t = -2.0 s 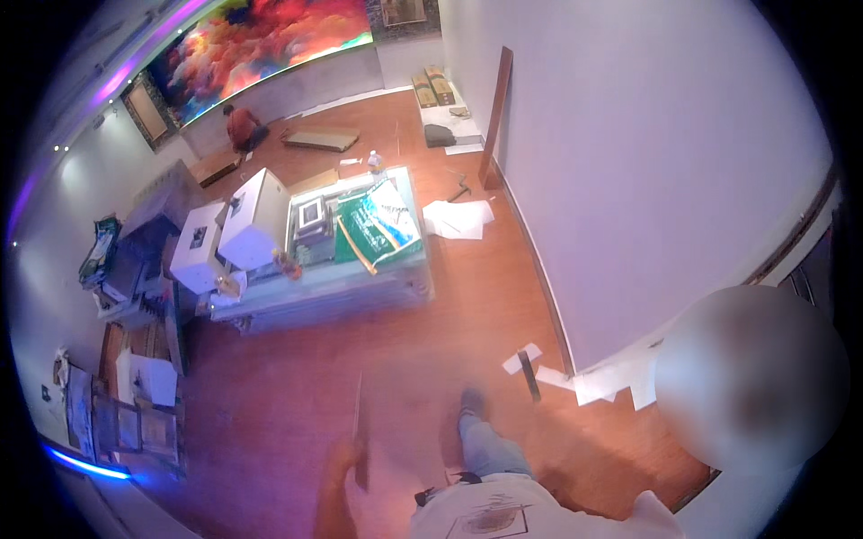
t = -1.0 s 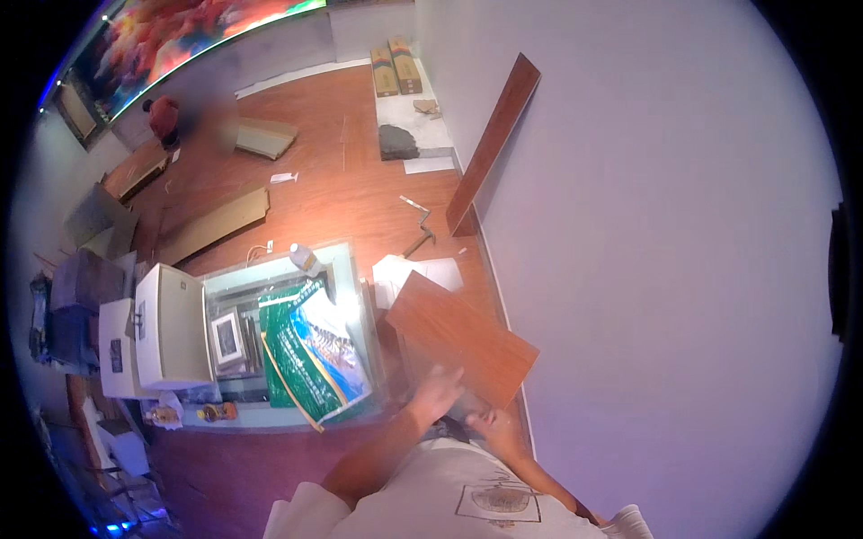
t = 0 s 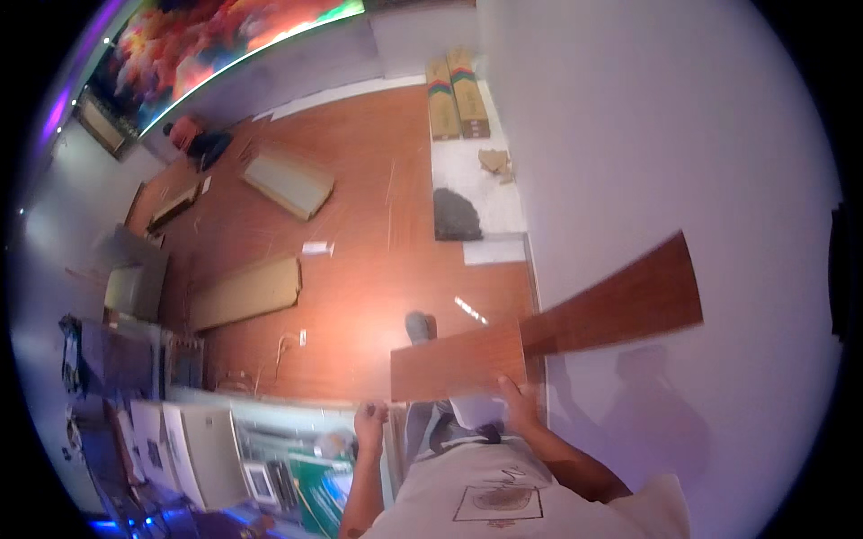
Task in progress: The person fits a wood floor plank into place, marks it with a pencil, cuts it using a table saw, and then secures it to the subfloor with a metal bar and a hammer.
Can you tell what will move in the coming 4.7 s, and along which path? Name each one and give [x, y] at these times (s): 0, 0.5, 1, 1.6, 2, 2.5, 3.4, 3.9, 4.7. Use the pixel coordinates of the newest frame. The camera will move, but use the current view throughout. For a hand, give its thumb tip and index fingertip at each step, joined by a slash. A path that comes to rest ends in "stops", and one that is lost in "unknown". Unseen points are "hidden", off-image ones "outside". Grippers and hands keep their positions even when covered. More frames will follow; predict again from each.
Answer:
short wood floor plank: [458, 364] [433, 267] [433, 265] [474, 269] [487, 258] stops
left hand: [385, 403]/[384, 403] [368, 292]/[374, 288] [391, 272]/[388, 271] [446, 275]/[448, 272] [459, 269]/[454, 266] stops
right hand: [501, 381]/[496, 380] [488, 267]/[484, 268] [472, 276]/[472, 279] [500, 278]/[501, 278] [506, 265]/[507, 266] stops

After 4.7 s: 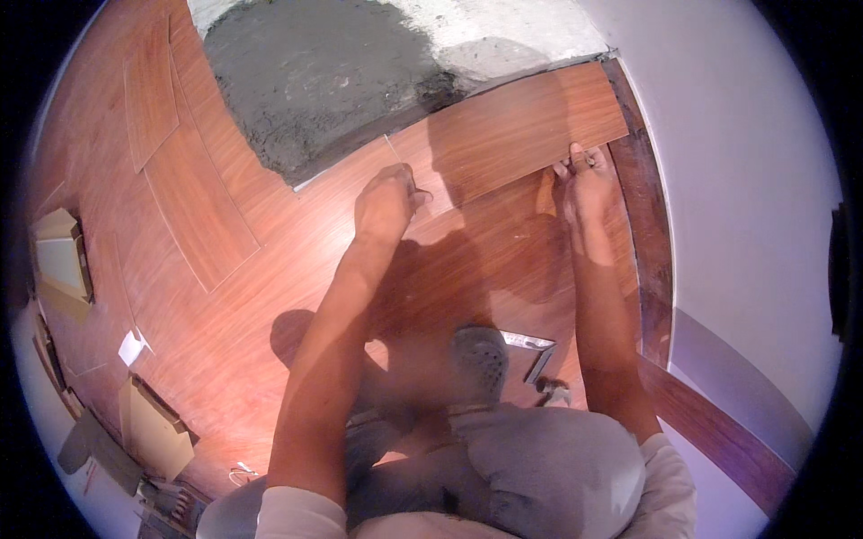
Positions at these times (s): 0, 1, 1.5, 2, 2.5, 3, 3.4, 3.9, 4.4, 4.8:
short wood floor plank: [510, 133] [501, 134] [500, 135] [500, 133] [499, 133] [498, 133] [501, 133] [500, 133] [500, 130] [489, 139]
red pencil: hidden [579, 159] [575, 156] [568, 157] [562, 156] [562, 156] [562, 156] [558, 156] [563, 155] [563, 163]
right hand: [575, 144]/[575, 144] [563, 142]/[561, 148] [559, 142]/[557, 148] [558, 142]/[554, 148] [550, 145]/[552, 146] [549, 145]/[552, 144] [550, 144]/[552, 145] [545, 145]/[551, 143] [553, 145]/[556, 142] [541, 147]/[541, 154]

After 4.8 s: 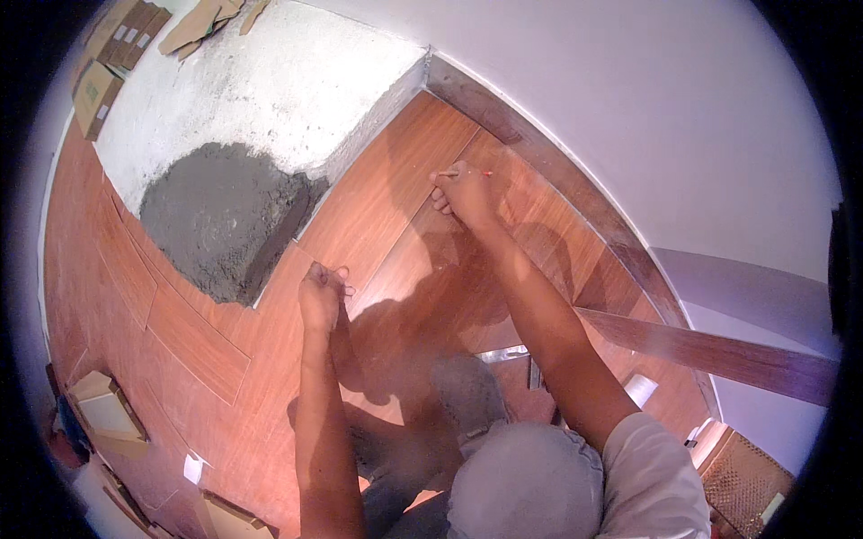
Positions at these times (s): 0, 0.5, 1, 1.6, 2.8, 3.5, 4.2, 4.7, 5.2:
red pencil: [461, 174] [459, 166] [458, 166] [462, 165] [456, 173] [458, 177] [380, 195] [363, 200] [365, 200]
left hand: [343, 266]/[337, 278] [341, 266]/[337, 277] [341, 267]/[338, 279] [342, 264]/[338, 275] [340, 269]/[330, 274] [353, 232]/[328, 206] [357, 250]/[336, 223] stops
right hand: [432, 173]/[439, 177] [427, 170]/[441, 181] [425, 170]/[440, 182] [429, 168]/[442, 176] [425, 187]/[428, 170] [437, 180]/[434, 158] [364, 197]/[359, 189] [348, 200]/[345, 189] [345, 200]/[346, 192]

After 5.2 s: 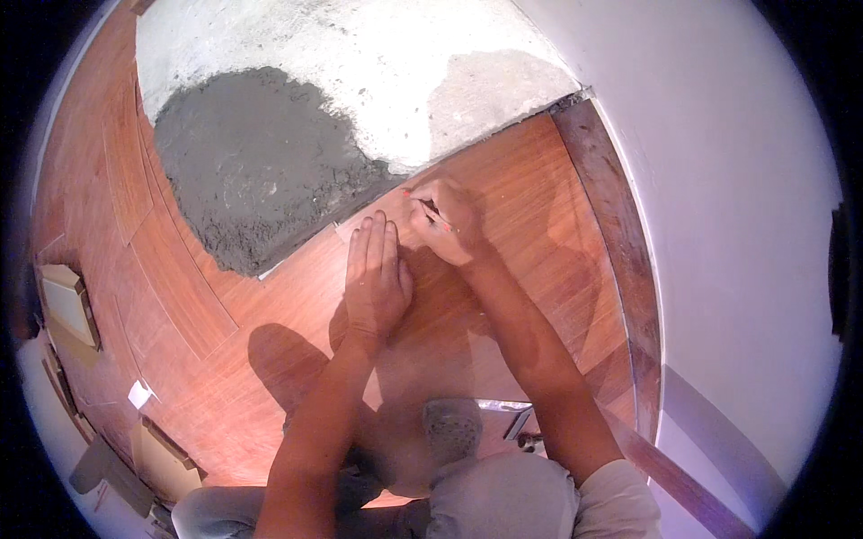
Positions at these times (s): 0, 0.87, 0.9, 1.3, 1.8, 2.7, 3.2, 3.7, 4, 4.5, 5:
short wood floor plank: [461, 195] [458, 199] [458, 199] [460, 198] [451, 201] [462, 201] [455, 198] [448, 192] [453, 200] [374, 250] outside
red pencil: [436, 214] [433, 180] [433, 178] [426, 175] [458, 158] [553, 115] [517, 238] [507, 236] [504, 233] hidden hidden
left hand: [397, 262]/[390, 222] [397, 260]/[391, 222] [397, 261]/[391, 222] [398, 261]/[391, 223] [395, 261]/[389, 224] [394, 263]/[389, 224] [383, 256]/[375, 224] [345, 219]/[341, 224] [351, 228]/[345, 235] [284, 289]/[285, 277] unknown
right hand: [412, 203]/[419, 197] [417, 183]/[430, 183] [415, 183]/[429, 182] [412, 181]/[427, 181] [443, 170]/[452, 157] [536, 118]/[545, 120] [527, 237]/[527, 222] [515, 240]/[516, 215] [513, 236]/[516, 213] [511, 302]/[512, 293] outside

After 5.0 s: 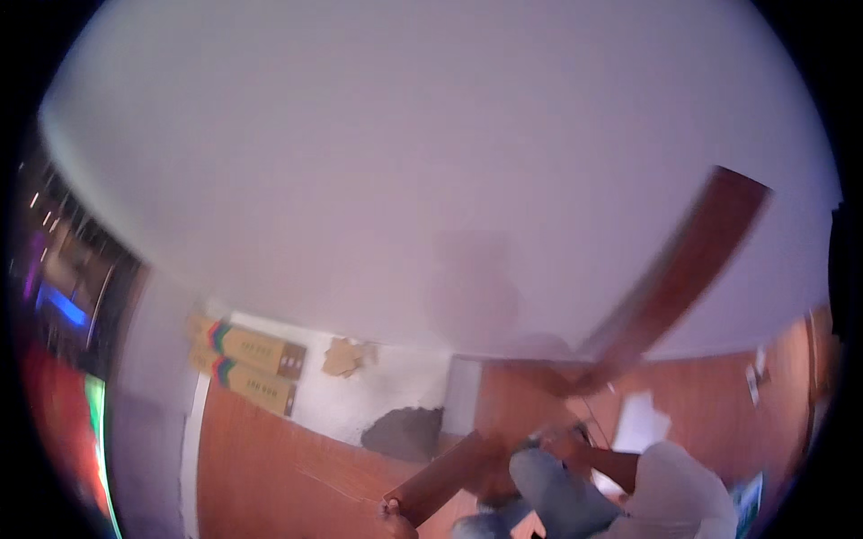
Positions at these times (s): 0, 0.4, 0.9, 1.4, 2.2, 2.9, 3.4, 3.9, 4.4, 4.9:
short wood floor plank: [438, 478] [509, 504] [713, 468] [767, 432] hidden hidden hidden hidden hidden hidden
red pencil: hidden hidden [713, 513] [747, 487] hidden hidden hidden hidden hidden hidden
left hand: [398, 499]/[388, 496] [464, 503]/[456, 495] [715, 440]/[714, 431] [792, 375]/[790, 368] unknown
right hand: [542, 448]/[541, 443] [631, 497]/[632, 502] [702, 518]/[716, 501] [750, 480]/[744, 477] unknown

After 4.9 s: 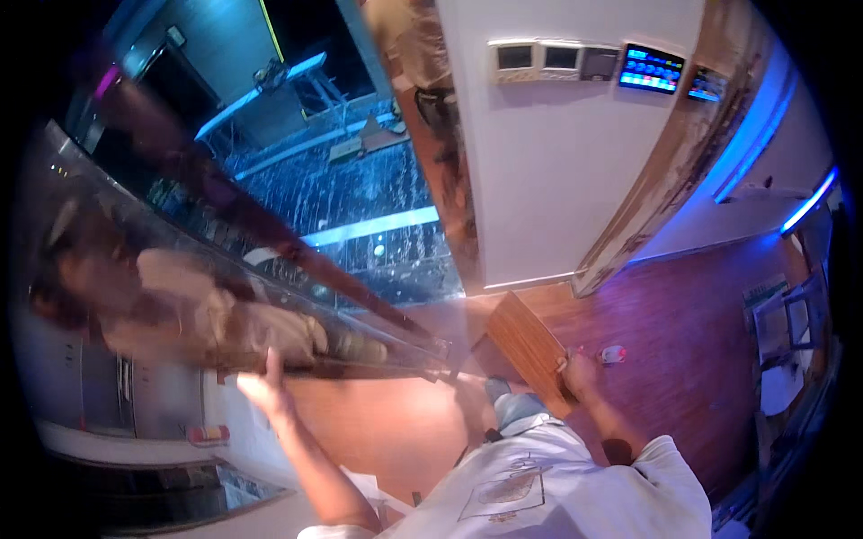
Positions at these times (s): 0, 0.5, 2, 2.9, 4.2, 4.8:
short wood floor plank: [534, 353] [426, 314] [367, 92] [476, 69] [519, 102] [523, 102]
red pencil: [565, 362] [467, 315] hidden hidden hidden [516, 119]
metal door with porthole: [216, 296] [208, 381] hidden hidden hidden hidden
left hand: [276, 343]/[273, 342] [314, 516]/[318, 514] [356, 101]/[355, 103] [465, 69]/[464, 66] [515, 104]/[512, 99] [519, 103]/[517, 98]
right hand: [563, 361]/[570, 361] [455, 316]/[460, 315] [398, 119]/[398, 118] [478, 161]/[479, 167] [554, 114]/[559, 116] [516, 115]/[518, 118]

